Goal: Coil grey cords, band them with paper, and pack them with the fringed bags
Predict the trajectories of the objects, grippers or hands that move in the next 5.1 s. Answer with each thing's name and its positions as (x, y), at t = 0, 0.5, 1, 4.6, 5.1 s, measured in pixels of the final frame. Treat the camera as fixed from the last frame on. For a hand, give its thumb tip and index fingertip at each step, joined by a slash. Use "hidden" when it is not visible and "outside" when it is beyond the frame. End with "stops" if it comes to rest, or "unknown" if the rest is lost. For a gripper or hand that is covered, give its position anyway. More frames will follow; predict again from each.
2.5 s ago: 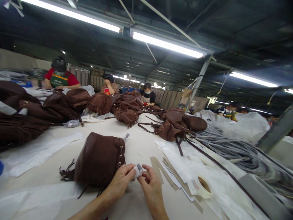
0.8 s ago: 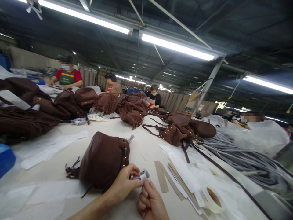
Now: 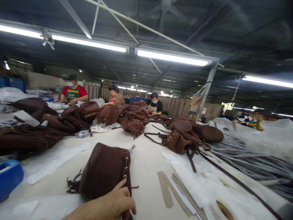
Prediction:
brown fringed bucket bag: (105, 172) (104, 173) (97, 160) (111, 155) (111, 155)
long grey plastic-sleeved strap: (132, 149) (132, 149) (127, 156) (153, 208) (149, 212)
left hand: outside (133, 210)/(135, 200) (100, 191)/(110, 177) (136, 165)/(140, 169) (135, 174)/(141, 174)

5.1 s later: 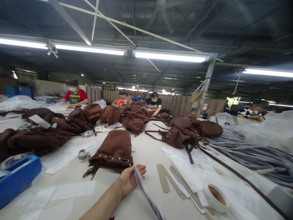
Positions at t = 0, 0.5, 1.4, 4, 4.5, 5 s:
long grey plastic-sleeved strap: (147, 194) (138, 177) (141, 178) outside outside (132, 186)

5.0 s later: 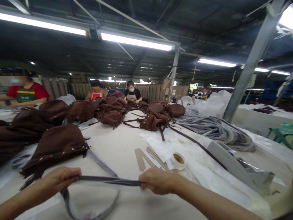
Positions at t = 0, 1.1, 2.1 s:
long grey plastic-sleeved strap: (106, 180) (103, 206) (104, 202)
right hand: (145, 188)/(144, 192) (152, 196)/(151, 203) (157, 196)/(155, 203)

